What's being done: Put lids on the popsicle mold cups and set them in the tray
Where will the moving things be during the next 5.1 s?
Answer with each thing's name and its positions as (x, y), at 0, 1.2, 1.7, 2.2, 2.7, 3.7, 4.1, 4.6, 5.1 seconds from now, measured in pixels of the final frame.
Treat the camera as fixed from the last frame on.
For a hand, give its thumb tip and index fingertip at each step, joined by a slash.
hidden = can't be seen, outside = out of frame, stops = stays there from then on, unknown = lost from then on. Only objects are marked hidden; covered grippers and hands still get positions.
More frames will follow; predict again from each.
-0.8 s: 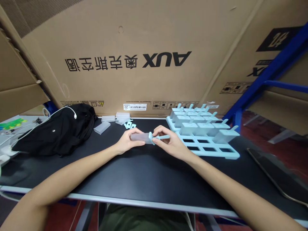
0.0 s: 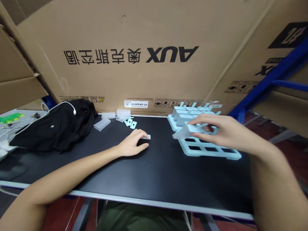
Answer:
translucent popsicle mold with blue lid and handle: (186, 133) (211, 134) (210, 134) (210, 133) (211, 133) (210, 134) (213, 135) stops
left hand: (148, 145)/(149, 141) (146, 145)/(148, 141) (146, 145)/(148, 141) (146, 145)/(148, 141) (146, 145)/(148, 141) (147, 145)/(148, 141) (147, 146)/(148, 140) (126, 123)/(123, 119) (126, 121)/(123, 116)
right hand: (190, 133)/(189, 128) (222, 132)/(213, 131) (221, 128)/(217, 130) (220, 129)/(214, 131) (218, 124)/(214, 125) (216, 125)/(217, 128) (225, 106)/(227, 110) (153, 143)/(148, 136) (154, 141)/(157, 142)

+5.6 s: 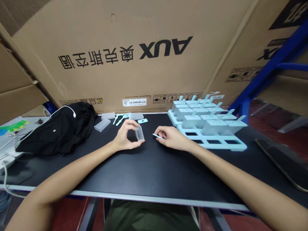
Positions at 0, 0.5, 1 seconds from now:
light blue slotted mold lid: (158, 136) (145, 138) (145, 137)
left hand: (143, 141)/(136, 130) (145, 147)/(140, 131) (146, 149)/(148, 137)
right hand: (156, 138)/(157, 136) (145, 140)/(150, 139) (145, 137)/(150, 140)

